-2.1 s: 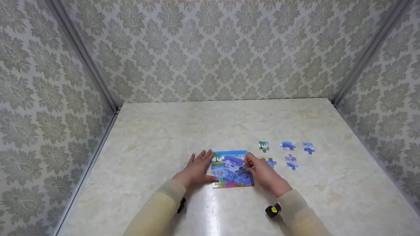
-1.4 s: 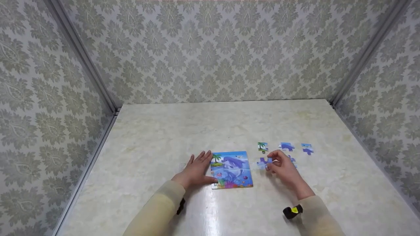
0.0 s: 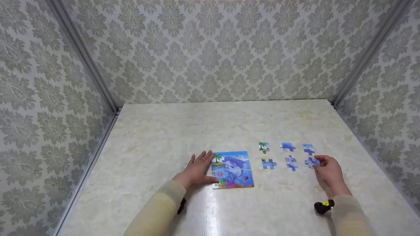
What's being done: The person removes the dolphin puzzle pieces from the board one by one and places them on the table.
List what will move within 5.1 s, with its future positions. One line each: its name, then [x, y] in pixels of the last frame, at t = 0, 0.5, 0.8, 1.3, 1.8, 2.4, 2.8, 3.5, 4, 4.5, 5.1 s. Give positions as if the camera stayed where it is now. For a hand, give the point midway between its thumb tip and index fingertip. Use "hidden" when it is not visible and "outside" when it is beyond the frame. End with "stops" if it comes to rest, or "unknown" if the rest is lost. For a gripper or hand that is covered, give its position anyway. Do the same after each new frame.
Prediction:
jigsaw piece with green seaweed: [221, 180] [221, 180] [221, 180] [221, 180] [221, 180] [221, 180] [222, 179] [221, 178] [221, 178] [225, 178] [250, 171]
right hand: [310, 161] [311, 158] [304, 152] [267, 153] [231, 163] [219, 174] [215, 177] [216, 176] [218, 173] [222, 172] [246, 165]

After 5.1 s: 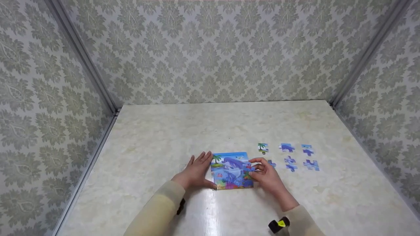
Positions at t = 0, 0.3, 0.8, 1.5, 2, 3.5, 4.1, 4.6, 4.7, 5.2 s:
jigsaw piece with green seaweed: [249, 172] [267, 173] [271, 179] stops
jigsaw piece with magenta coral: [232, 182] [232, 182] [232, 182] [232, 182] [232, 182] [230, 179] [261, 168] [291, 171] [293, 174] [295, 180]
right hand: [245, 166] [263, 169] [268, 175] [262, 168] [241, 168] [232, 175] [260, 165] [290, 169] [292, 171] [294, 177]

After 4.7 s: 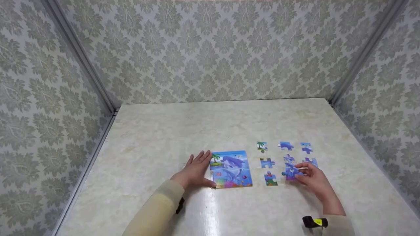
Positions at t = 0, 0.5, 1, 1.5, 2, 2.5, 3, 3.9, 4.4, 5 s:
jigsaw piece with magenta coral: [291, 172] [294, 178] stops
blue corner jigsaw piece: [243, 178] [243, 178] [243, 178] [243, 178] [243, 178] [243, 178] [243, 176] [284, 169] [316, 176] [315, 179]
right hand: [291, 169] [293, 175] [293, 173] [281, 162] [253, 163] [237, 171] [236, 173] [278, 164] [311, 172] [311, 174]

